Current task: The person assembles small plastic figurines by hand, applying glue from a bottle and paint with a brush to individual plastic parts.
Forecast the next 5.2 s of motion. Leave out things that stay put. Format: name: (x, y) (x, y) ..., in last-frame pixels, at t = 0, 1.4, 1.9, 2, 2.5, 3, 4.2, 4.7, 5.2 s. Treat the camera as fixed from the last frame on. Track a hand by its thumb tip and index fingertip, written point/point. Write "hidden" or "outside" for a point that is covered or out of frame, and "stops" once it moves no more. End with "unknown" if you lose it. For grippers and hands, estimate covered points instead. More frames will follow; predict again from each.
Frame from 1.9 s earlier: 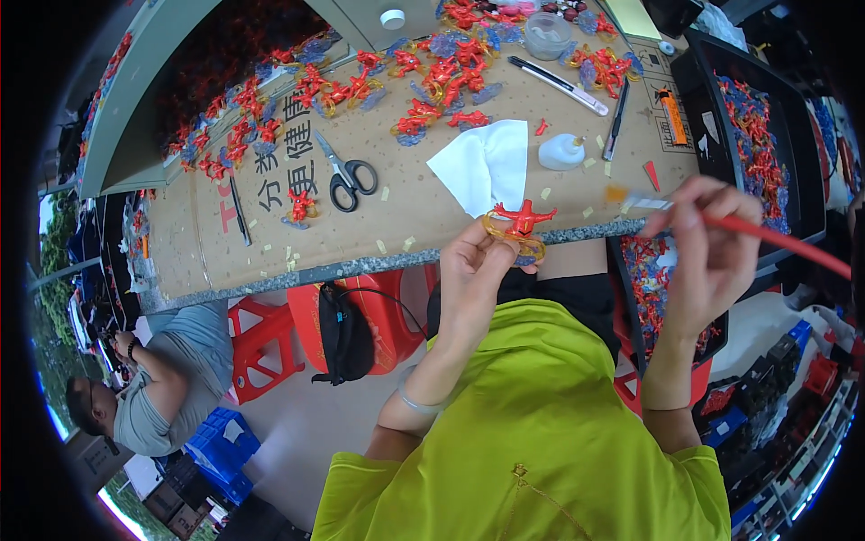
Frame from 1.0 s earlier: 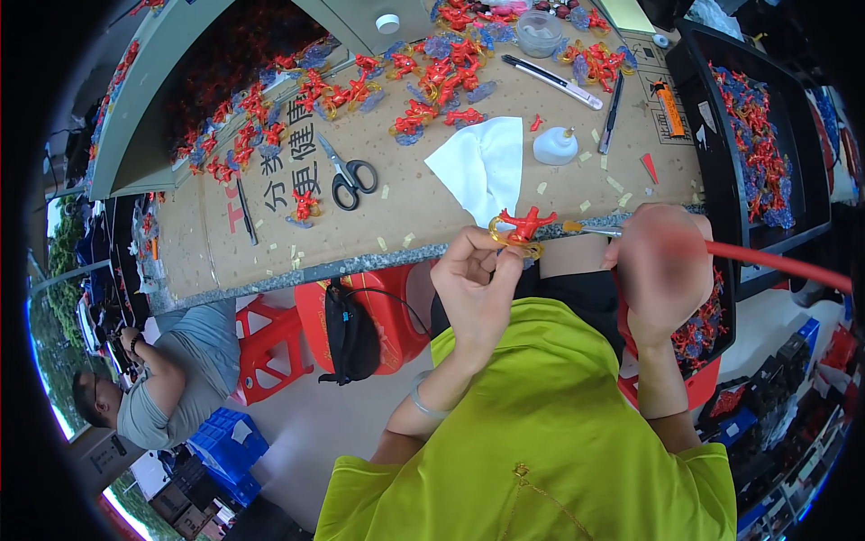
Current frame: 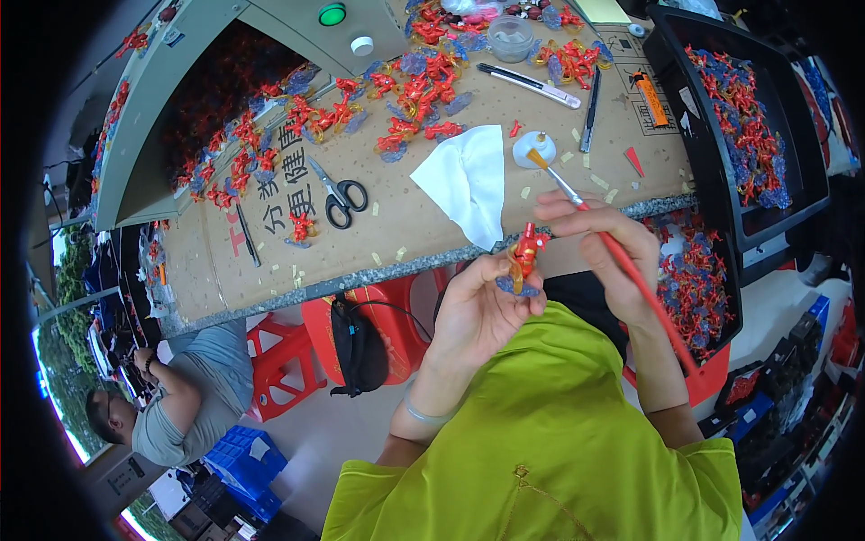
red-handled paintbrush: (618, 253) (705, 330) (701, 346) (698, 356) (688, 313) (700, 290) (632, 363) (634, 342) (634, 340)
red figurine with amber ring and blue base: (524, 260) (286, 164) hidden hidden hidden hidden hidden hidden hidden
red figurine with amber ring and blue base: hidden hidden hidden hidden hidden hidden (572, 319) (560, 304) (562, 299)
left hand: (486, 254)/(518, 248) (282, 174)/(296, 169) (228, 99)/(229, 91) (232, 110)/(236, 101) (437, 235)/(445, 204) (586, 282)/(596, 267) (575, 335)/(589, 305) (556, 304)/(567, 277) (557, 310)/(569, 273)
right hand: (577, 242)/(561, 220) (694, 354)/(678, 316) (706, 332)/(694, 323) (705, 335)/(699, 322) (702, 291)/(707, 293) (720, 276)/(725, 283) (586, 326)/(602, 313) (589, 304)/(607, 304) (591, 302)/(615, 307)

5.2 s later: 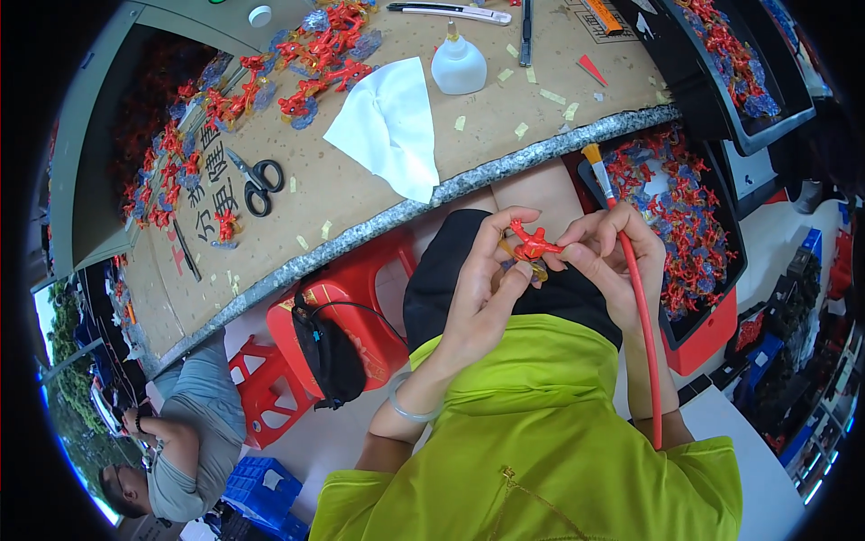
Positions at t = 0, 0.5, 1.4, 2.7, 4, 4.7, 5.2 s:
red-handled paintbrush: (638, 287) (643, 291) (671, 290) (675, 292) (667, 320) (660, 299) (690, 311)
red figurine with amber ring and blue base: (531, 250) (531, 251) (575, 247) (579, 261) (510, 253) (511, 254) (520, 252)
left hand: (528, 266)/(534, 215) (533, 268)/(530, 213) (261, 36)/(243, 41) (349, 143)/(340, 112) (518, 268)/(510, 220) (508, 276)/(502, 221) (521, 274)/(516, 218)
right hand: (571, 247)/(604, 248) (576, 247)/(606, 247) (616, 244)/(646, 244) (618, 256)/(649, 251) (575, 304)/(564, 279) (581, 325)/(567, 289) (595, 334)/(578, 295)

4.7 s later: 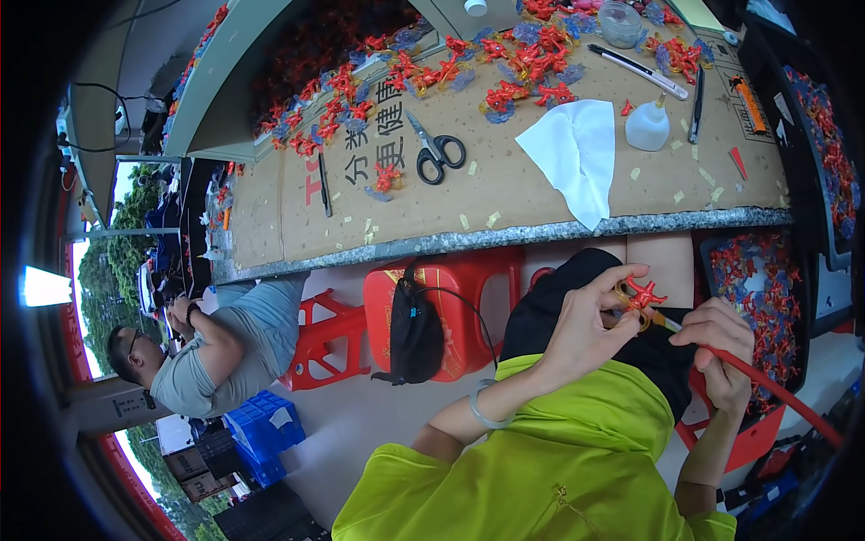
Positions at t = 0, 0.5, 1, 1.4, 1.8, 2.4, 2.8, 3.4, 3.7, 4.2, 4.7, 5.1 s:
red-handled paintbrush: (746, 368) (763, 384) (774, 387) (779, 364) (771, 392) (724, 358) (726, 362) (739, 350) (725, 361) (758, 362) (800, 335) (704, 126)
red figurine with amber ring and blue base: (641, 299) (649, 300) (651, 309) (657, 307) (660, 301) (661, 309) (659, 309) (667, 304) (665, 303) (653, 292) (638, 284) (612, 287)
left hand: (632, 318)/(642, 269) (644, 318)/(655, 270) (643, 325)/(660, 278) (649, 323)/(666, 276) (654, 317)/(665, 273) (655, 318)/(653, 271) (649, 314)/(655, 280) (664, 341)/(660, 258) (667, 338)/(658, 265) (658, 321)/(645, 263) (652, 315)/(626, 267) (602, 275)/(610, 260)
right hand: (687, 370)/(679, 341) (694, 381)/(686, 349) (702, 378)/(692, 346) (709, 346)/(701, 334) (702, 330)/(704, 327) (683, 307)/(695, 304) (684, 302)/(701, 310) (702, 303)/(720, 301) (691, 307)/(710, 312) (733, 304)/(727, 278) (742, 306)/(730, 311) (728, 169)/(747, 178)

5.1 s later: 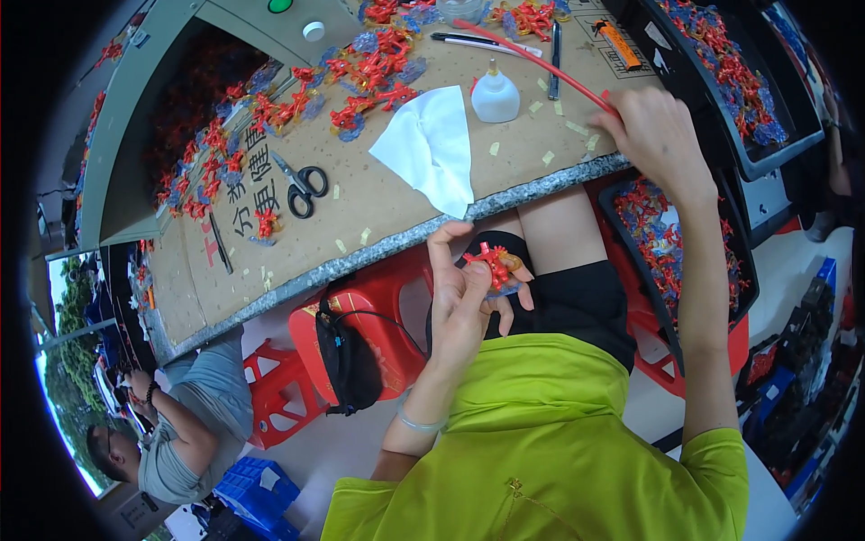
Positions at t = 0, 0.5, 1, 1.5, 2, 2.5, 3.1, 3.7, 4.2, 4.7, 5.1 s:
red-handled paintbrush: (565, 77) (535, 46) stops
red figurine with amber ring and blue base: (493, 266) (481, 259) (521, 273) (508, 268) (492, 263) (549, 217) (547, 204) (542, 203) (537, 202) (514, 190) (474, 198)
white plastic glue bottle: (495, 96) (495, 96) (495, 96) (495, 96) (505, 90) (656, 247) (653, 221) (653, 227) (650, 224) (650, 218) (515, 90)
left hand: (477, 258)/(484, 240) (467, 254)/(467, 224) (505, 272)/(512, 252) (495, 272)/(497, 239) (490, 267)/(491, 232) (546, 220)/(543, 186) (549, 205)/(546, 172) unknown
right hand: (599, 112)/(625, 115) (549, 162)/(545, 133) (534, 239)/(530, 245) (539, 164)/(554, 124) (500, 111)/(511, 73) (651, 265)/(645, 234) (635, 242)/(645, 200) (621, 253)/(646, 202) (621, 250)/(643, 199) (629, 240)/(646, 186) (507, 114)/(515, 83)

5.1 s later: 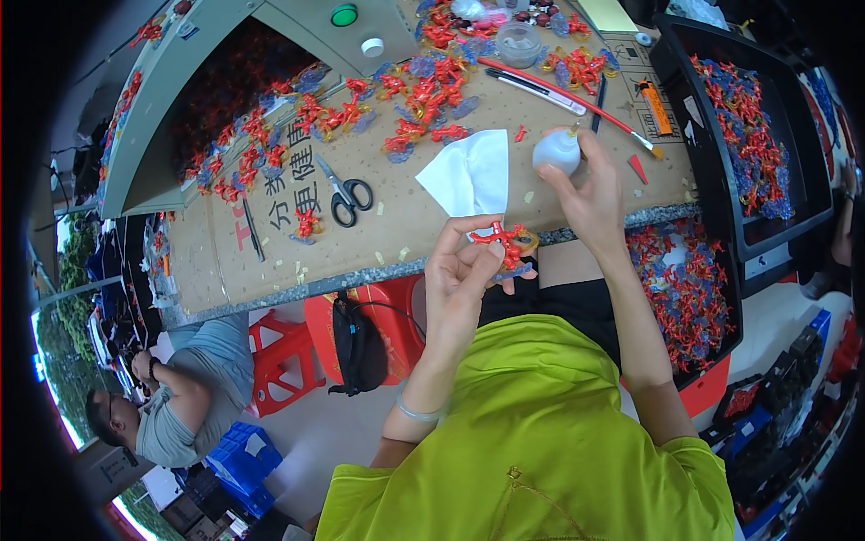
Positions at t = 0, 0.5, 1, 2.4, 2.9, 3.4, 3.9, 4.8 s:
red figurine with amber ring and blue base: (508, 249) (526, 251) (543, 271) (546, 263) (561, 245) (560, 245) (659, 247) hidden
left hand: (499, 246)/(497, 220) (518, 255)/(510, 227) (542, 272)/(536, 248) (547, 266)/(534, 237) (546, 247)/(555, 204) (558, 276)/(552, 206) (658, 258)/(654, 224) (681, 286)/(677, 264)
right hand: (545, 171)/(557, 142) (557, 246)/(558, 227) (564, 268)/(564, 253) (568, 260)/(569, 247) (577, 243)/(577, 221) (576, 233)/(568, 210) (692, 290)/(701, 276) (721, 291)/(725, 291)

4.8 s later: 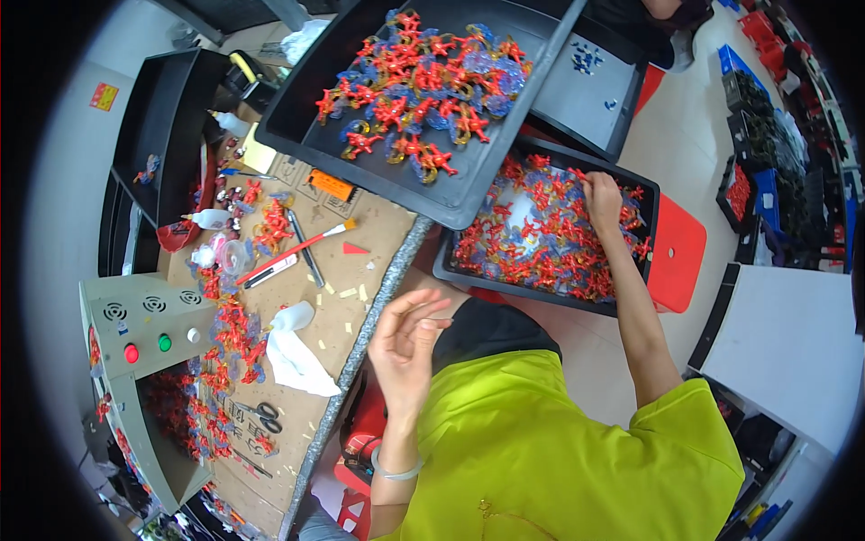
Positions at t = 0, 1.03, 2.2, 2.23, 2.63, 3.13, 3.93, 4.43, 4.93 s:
red-handled paintbrush: (293, 252) (281, 254) (315, 387) (305, 380) (291, 367) (330, 401) (332, 401) (327, 398) (411, 386)
red figurine with amber ring and blue base: hidden (322, 399) (335, 403) (335, 404) (341, 399) (324, 418) (324, 424) (321, 432) (171, 399)
left hand: (431, 316)/(426, 292) (318, 407)/(325, 389) (339, 406)/(328, 399) (339, 406)/(328, 399) (346, 407)/(335, 398) (335, 408)/(300, 404) (337, 415)/(297, 411) (343, 422)/(302, 424) (158, 406)/(163, 392)
right hand: (588, 182)/(591, 178) (316, 233)/(305, 222) (315, 389)/(306, 387) (312, 386)/(304, 383) (317, 394)/(307, 383) (322, 407)/(312, 401) (321, 411)/(315, 402) (315, 414)/(309, 401) (405, 377)/(402, 362)

